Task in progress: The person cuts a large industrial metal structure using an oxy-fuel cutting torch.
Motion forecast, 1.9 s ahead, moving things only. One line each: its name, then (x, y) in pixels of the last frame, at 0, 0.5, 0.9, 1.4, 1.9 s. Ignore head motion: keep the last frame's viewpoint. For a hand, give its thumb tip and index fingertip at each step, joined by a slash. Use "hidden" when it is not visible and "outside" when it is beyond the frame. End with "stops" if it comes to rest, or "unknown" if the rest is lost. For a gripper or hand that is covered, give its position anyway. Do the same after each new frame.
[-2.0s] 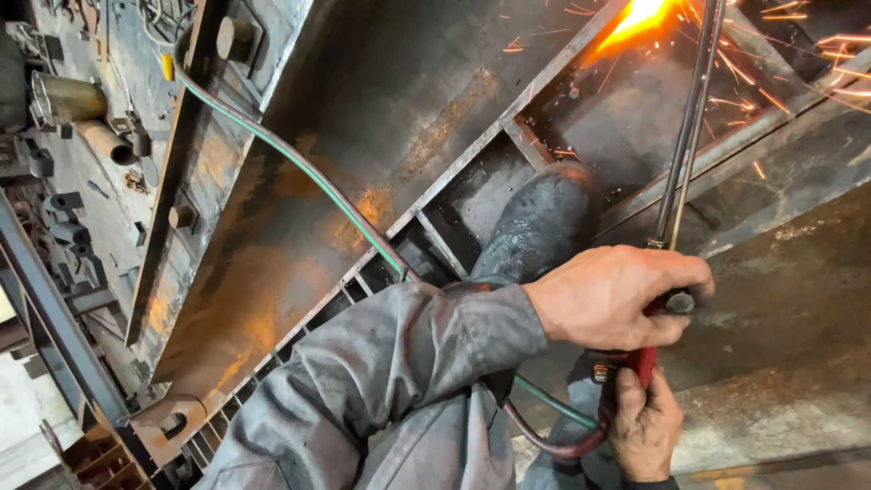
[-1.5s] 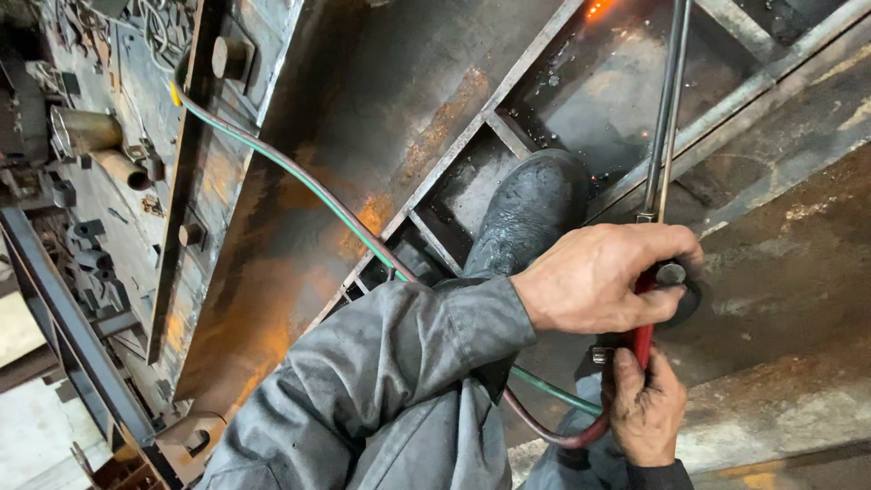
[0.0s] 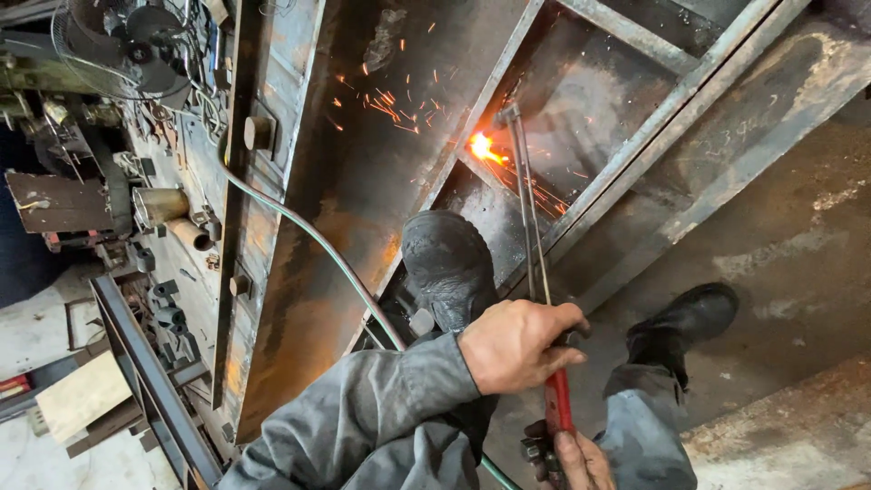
left hand: (580, 364)/(581, 331) (577, 372)/(577, 338) (583, 373)/(583, 335) (591, 361)/(593, 323) (593, 355)/(596, 315)
right hand: (566, 429)/(542, 432) (564, 441)/(536, 441) (570, 434)/(550, 426) (569, 417)/(529, 423) (558, 410)/(515, 417)

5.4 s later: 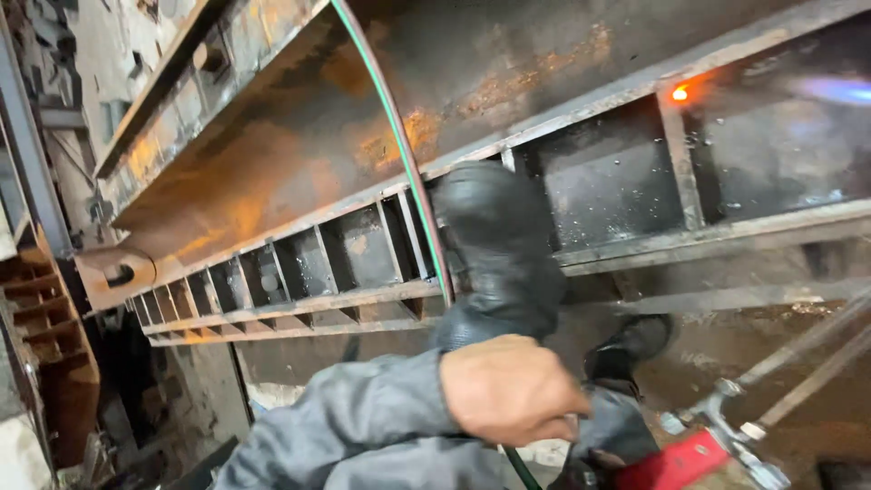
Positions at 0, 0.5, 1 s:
oxy-fuel cutting torch with red handle and hose: hidden (554, 371) (569, 395)
left hand: (565, 444)/(568, 425) outside/(548, 462) outside/(625, 488)

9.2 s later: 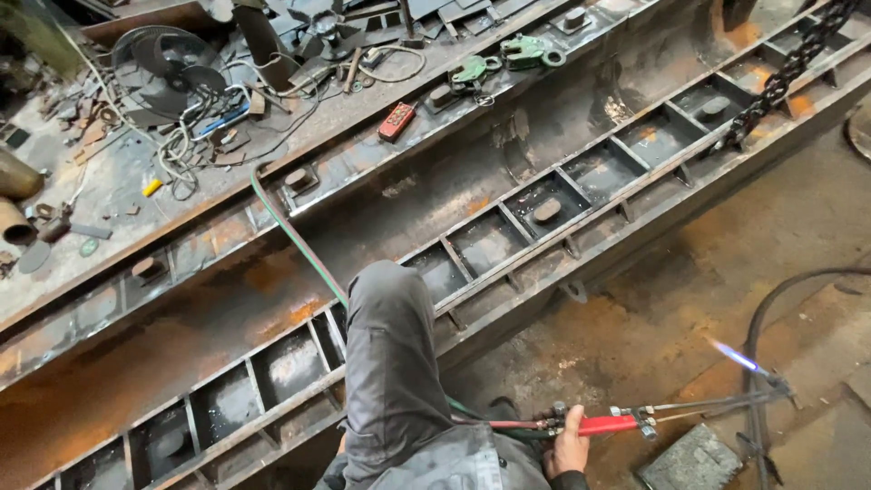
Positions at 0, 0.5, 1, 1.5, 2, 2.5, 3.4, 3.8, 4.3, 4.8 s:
oxy-fuel cutting torch with red handle and hose: (644, 418) (759, 430) (780, 462) outside (623, 457) (631, 394) (599, 331) (594, 338) stops
left hand: (353, 413)/(343, 405) (359, 419)/(351, 414) (337, 402)/(339, 409) (398, 326)/(392, 314) (503, 295)/(507, 286) (571, 322)/(577, 319) (613, 346)/(620, 323) (612, 348)/(625, 328) (618, 351)/(626, 330) (618, 344)/(627, 332)
right hand: (582, 410)/(564, 412) (722, 398)/(683, 394) unknown

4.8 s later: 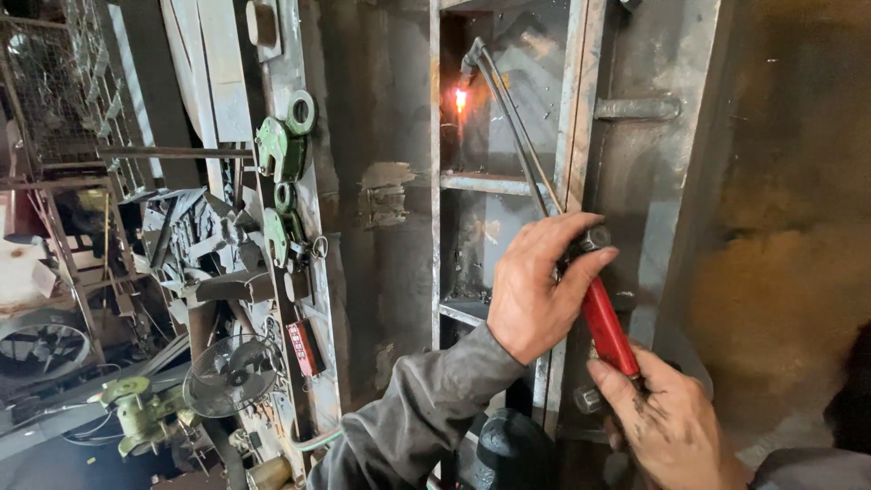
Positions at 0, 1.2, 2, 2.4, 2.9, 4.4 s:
oxy-fuel cutting torch with red handle and hose: (574, 248) (569, 254) (569, 269) (573, 273) stops
left hand: (606, 256)/(594, 218) (613, 249)/(602, 204) (601, 261)/(588, 220) (596, 265)/(580, 227) (592, 267)/(577, 228) (591, 263)/(588, 225)
right hand: (596, 370)/(596, 346) (585, 381)/(598, 337) (586, 385)/(599, 352) (595, 385)/(612, 350) (597, 388)/(610, 357) (584, 387)/(598, 361)

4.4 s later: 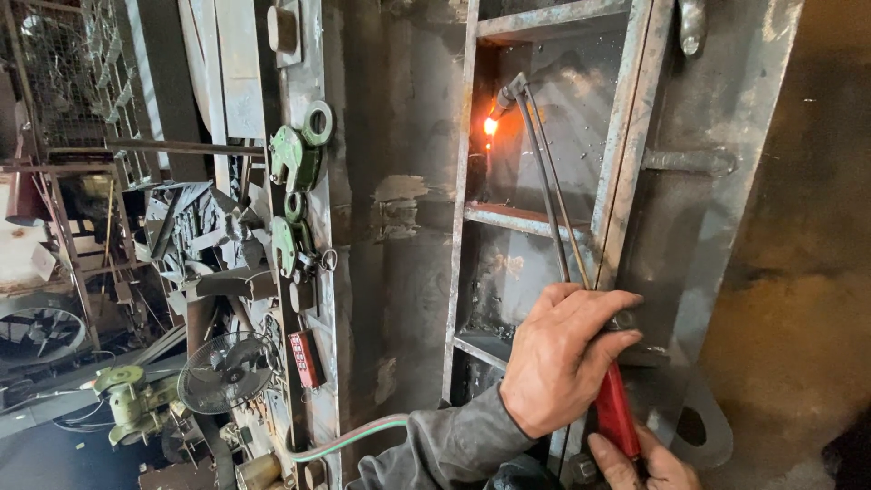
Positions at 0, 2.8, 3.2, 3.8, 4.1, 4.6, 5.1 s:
oxy-fuel cutting torch with red handle and hose: (596, 327) (583, 308) (588, 304) (584, 302) stops
left hand: (632, 339)/(631, 298) (635, 355)/(624, 322) (631, 357)/(626, 319) (633, 353)/(632, 312) (635, 350)/(635, 307) stops

